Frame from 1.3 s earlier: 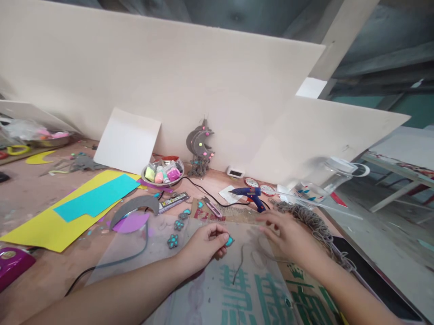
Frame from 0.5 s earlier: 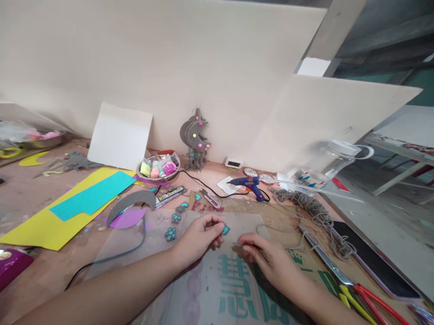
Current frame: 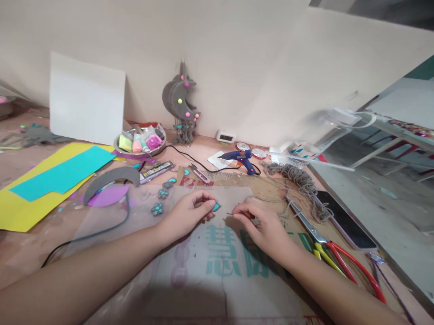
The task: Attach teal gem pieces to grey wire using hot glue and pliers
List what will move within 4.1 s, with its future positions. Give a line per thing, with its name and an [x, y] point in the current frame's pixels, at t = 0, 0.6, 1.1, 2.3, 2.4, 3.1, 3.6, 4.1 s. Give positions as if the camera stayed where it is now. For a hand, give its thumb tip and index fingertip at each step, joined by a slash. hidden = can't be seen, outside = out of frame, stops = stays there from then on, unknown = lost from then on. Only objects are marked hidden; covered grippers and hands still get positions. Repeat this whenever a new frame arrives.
teal and grey gem piece: [216, 208] [219, 213] stops
left hand: [218, 201]/[214, 204] [219, 209]/[219, 210] [219, 208]/[219, 210] [219, 208]/[218, 209] [218, 208]/[219, 208] [220, 211]/[221, 211] stops
right hand: [237, 213]/[235, 218] [233, 214]/[233, 218] [229, 215]/[228, 217] [229, 217]/[228, 208] [229, 217]/[227, 205] [230, 214]/[230, 211] [232, 213]/[231, 209] [231, 212]/[229, 213]

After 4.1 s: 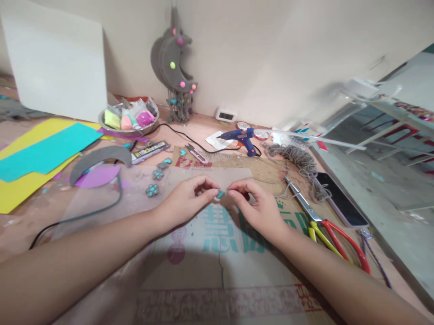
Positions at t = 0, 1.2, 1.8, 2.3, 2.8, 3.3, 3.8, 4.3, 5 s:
right hand: [231, 192]/[228, 193] [230, 192]/[226, 190] [229, 196]/[227, 196] [228, 196]/[229, 191] [230, 196]/[227, 196] [228, 196]/[226, 197] [240, 189]/[245, 176] [233, 195]/[223, 184] [231, 198]/[224, 197]

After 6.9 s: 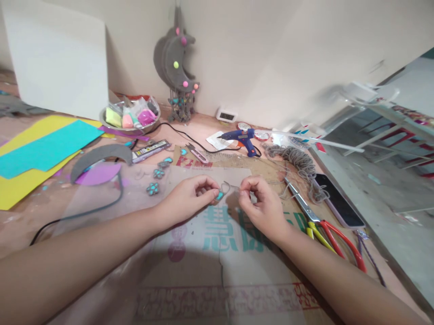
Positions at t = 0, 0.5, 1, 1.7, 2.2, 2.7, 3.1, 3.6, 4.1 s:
right hand: [243, 193]/[242, 191] [236, 191]/[239, 192] [239, 191]/[231, 185] [227, 196]/[226, 201] [231, 193]/[224, 200] [258, 208]/[244, 178] [262, 176]/[252, 176] [250, 185]/[243, 189] [249, 183]/[243, 192]

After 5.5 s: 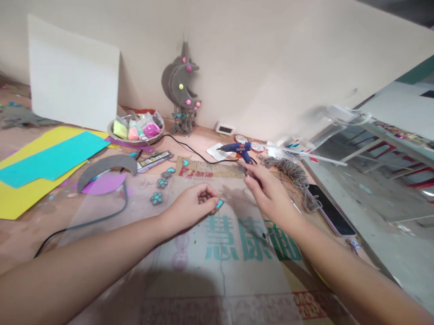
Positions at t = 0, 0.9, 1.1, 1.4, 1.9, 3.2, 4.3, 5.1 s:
teal and grey gem piece: [220, 204] [219, 206] [219, 206] [218, 206] [218, 203] [220, 206] [220, 203] [223, 213]
short grey wire strand: [229, 189] [226, 196] [226, 196] [226, 196] [226, 196] [229, 198] [228, 197] hidden
pink thread snips: [245, 171] [231, 207] [231, 207] [231, 207] [236, 206] [232, 209] [235, 212] [228, 227]
left hand: [219, 200]/[216, 201] [218, 202]/[215, 204] [218, 202]/[216, 203] [218, 203]/[216, 204] [219, 200]/[216, 201] [225, 200]/[220, 204] [221, 198]/[218, 201] [223, 208]/[223, 210]
right hand: [246, 177]/[238, 165] [235, 213]/[229, 201] [236, 214]/[229, 201] [236, 213]/[229, 202] [239, 212]/[232, 199] [237, 214]/[230, 202] [237, 218]/[230, 205] [234, 216]/[223, 199]

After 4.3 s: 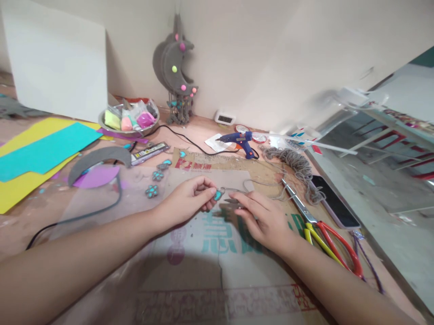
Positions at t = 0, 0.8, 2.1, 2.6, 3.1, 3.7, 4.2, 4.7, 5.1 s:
teal and grey gem piece: [218, 195] [221, 205] [221, 198] [221, 199] [221, 200] [221, 201] [219, 198] stops
short grey wire strand: [226, 189] hidden [228, 199] [231, 199] [230, 198] [228, 201] [227, 194] [227, 198] [229, 192]
pink thread snips: [233, 204] [226, 220] stops
left hand: [219, 190]/[216, 193] [221, 200]/[222, 203] [219, 196]/[220, 198] [219, 196]/[220, 198] [219, 196]/[220, 199] [220, 198]/[220, 200] [218, 194]/[218, 196] stops
right hand: [236, 211]/[228, 197] [232, 209]/[221, 191] [232, 202]/[231, 199] [239, 198]/[235, 205] [232, 205]/[225, 191] [235, 200]/[229, 204] [227, 206]/[228, 187] [232, 200]/[228, 207] [243, 191]/[236, 192]

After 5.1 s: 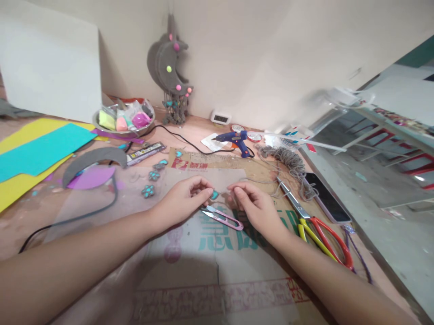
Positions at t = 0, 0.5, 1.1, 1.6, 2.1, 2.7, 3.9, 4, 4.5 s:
teal and grey gem piece: [214, 195] [209, 187] [215, 196] [208, 198] [202, 199] hidden [200, 197] stops
short grey wire strand: [224, 190] [219, 188] [223, 193] [223, 198] [222, 201] [219, 196] stops
pink thread snips: [223, 218] [215, 215] [234, 200] [242, 205] [242, 205] [230, 197] [226, 199] stops
left hand: [214, 190]/[213, 192] [210, 181]/[207, 185] [215, 191]/[213, 193] [214, 199]/[221, 189] [218, 203]/[220, 204] [216, 196]/[217, 201] stops
right hand: [238, 189]/[232, 190] [219, 222]/[215, 210] [224, 202]/[221, 187] [228, 199]/[225, 206] [226, 200]/[223, 207] [234, 203]/[227, 187] [232, 205]/[225, 191] [231, 205]/[224, 191] [231, 203]/[223, 195]

